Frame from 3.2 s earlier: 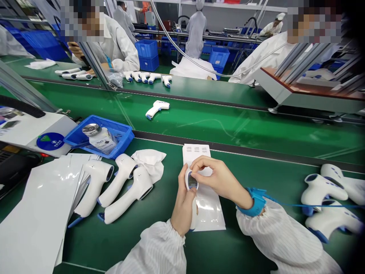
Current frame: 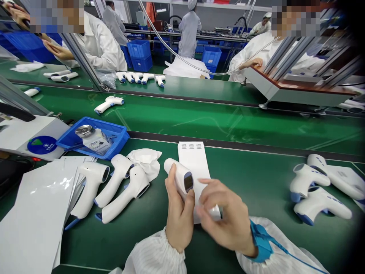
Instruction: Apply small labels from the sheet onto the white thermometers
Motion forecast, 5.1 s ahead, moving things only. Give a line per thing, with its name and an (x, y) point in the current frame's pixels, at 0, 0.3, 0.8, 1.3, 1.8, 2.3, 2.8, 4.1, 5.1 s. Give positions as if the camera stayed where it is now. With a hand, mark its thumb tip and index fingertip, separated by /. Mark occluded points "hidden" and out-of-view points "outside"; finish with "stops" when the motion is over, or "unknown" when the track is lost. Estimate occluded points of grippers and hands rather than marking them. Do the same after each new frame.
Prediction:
white and blue thermometer: (182, 181) (183, 181) (181, 182) (174, 181) (186, 114) stops
white and blue thermometer: (129, 194) (129, 194) (129, 194) (129, 194) (128, 192) (180, 194) (195, 192) stops
left hand: (187, 187)/(174, 166) (187, 187)/(174, 166) (184, 184)/(172, 164) (176, 171)/(171, 158) (134, 200)/(137, 172) (188, 190)/(172, 165) (204, 186)/(191, 168) (205, 188)/(191, 168) (198, 187)/(190, 168)
right hand: (197, 203)/(203, 207) (197, 184)/(199, 170) (194, 198)/(186, 180) (188, 190)/(185, 183) (193, 134)/(195, 128) (185, 181)/(185, 175) (198, 184)/(199, 188) (199, 182)/(202, 179) (198, 179)/(203, 169)

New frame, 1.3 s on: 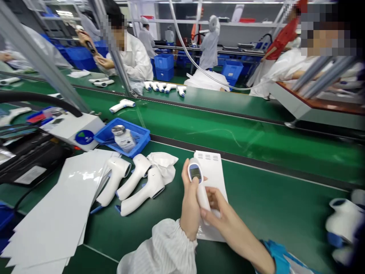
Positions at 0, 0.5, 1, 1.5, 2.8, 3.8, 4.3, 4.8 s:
white and blue thermometer: (198, 186) (212, 125) stops
white and blue thermometer: (145, 192) (146, 190) (197, 202) (212, 203) stops
left hand: (195, 178)/(189, 164) (150, 199)/(156, 172) (205, 199)/(189, 171) (221, 198)/(207, 178) (222, 201)/(207, 177) (214, 199)/(206, 178) stops
right hand: (205, 200)/(201, 192) (211, 144)/(213, 138) (204, 189)/(204, 183) (216, 195)/(217, 199) (216, 194)/(220, 191) (216, 190)/(222, 180) stops

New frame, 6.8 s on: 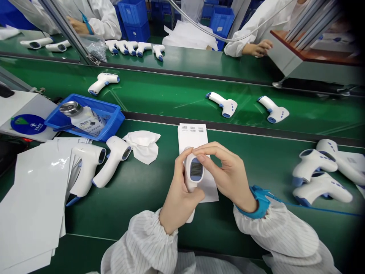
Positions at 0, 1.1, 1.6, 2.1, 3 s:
white and blue thermometer: (193, 177) (163, 87) stops
white and blue thermometer: (224, 104) (192, 108) (176, 168) (164, 184) (187, 175)
white and blue thermometer: (275, 111) (275, 111) hidden hidden (286, 161)
left hand: (202, 189)/(192, 150) (158, 132)/(163, 128) (189, 164)/(172, 145) (176, 176)/(157, 153) (198, 160)/(181, 144)
right hand: (198, 157)/(194, 156) (204, 119)/(203, 107) unknown

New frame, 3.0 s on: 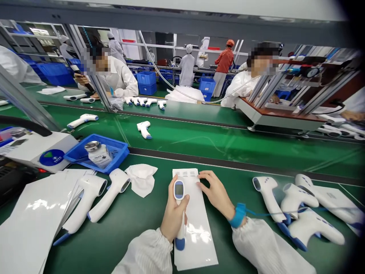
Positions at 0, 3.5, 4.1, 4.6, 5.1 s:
white and blue thermometer: (180, 207) (178, 192) (174, 177) (173, 194) (173, 188)
right hand: (200, 182)/(197, 180) (187, 184)/(187, 185) (186, 185)/(189, 188) (184, 184)/(190, 178) (183, 186)/(181, 178)

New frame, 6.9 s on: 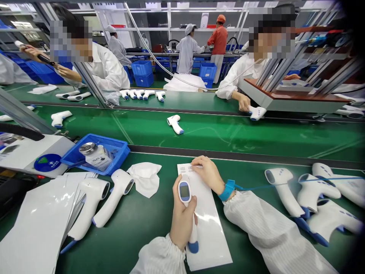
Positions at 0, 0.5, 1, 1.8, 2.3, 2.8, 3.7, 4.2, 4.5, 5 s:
white and blue thermometer: (187, 207) (184, 206) (184, 208) (184, 205) (183, 204) (181, 204) (180, 209) stops
right hand: (193, 166)/(191, 166) (196, 184)/(198, 188) (194, 190)/(196, 192) (192, 184)/(193, 186) (192, 184)/(193, 186) (192, 184)/(192, 186) (193, 174)/(186, 180) (187, 191)/(185, 180) (193, 189)/(187, 179) (199, 179)/(196, 176)

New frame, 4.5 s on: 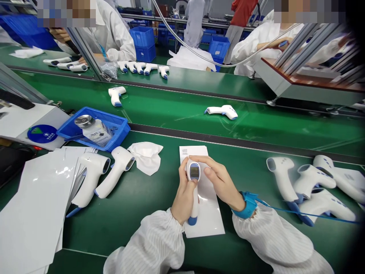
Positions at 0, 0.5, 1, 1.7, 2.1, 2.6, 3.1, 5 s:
white and blue thermometer: (194, 187) (191, 187) (177, 99) (162, 92) stops
white and blue thermometer: (223, 111) (223, 111) (223, 111) (195, 148) (181, 200) (186, 199) (163, 178) (214, 186)
white label sheet: (204, 193) (204, 193) (204, 193) (204, 193) (200, 194) (207, 198) (197, 181) (197, 181)
left hand: (193, 175)/(186, 158) (191, 176)/(183, 158) (176, 160)/(167, 146) (183, 161)/(179, 146) (184, 176)/(162, 161) (188, 174)/(167, 158) (179, 161)/(165, 150) (204, 190)/(195, 162)
right hand: (196, 169)/(189, 160) (202, 160)/(199, 158) (176, 117)/(182, 111) (207, 139)/(200, 127) (205, 182)/(208, 161) (203, 170)/(197, 166) (187, 162)/(184, 165) (204, 172)/(205, 175)

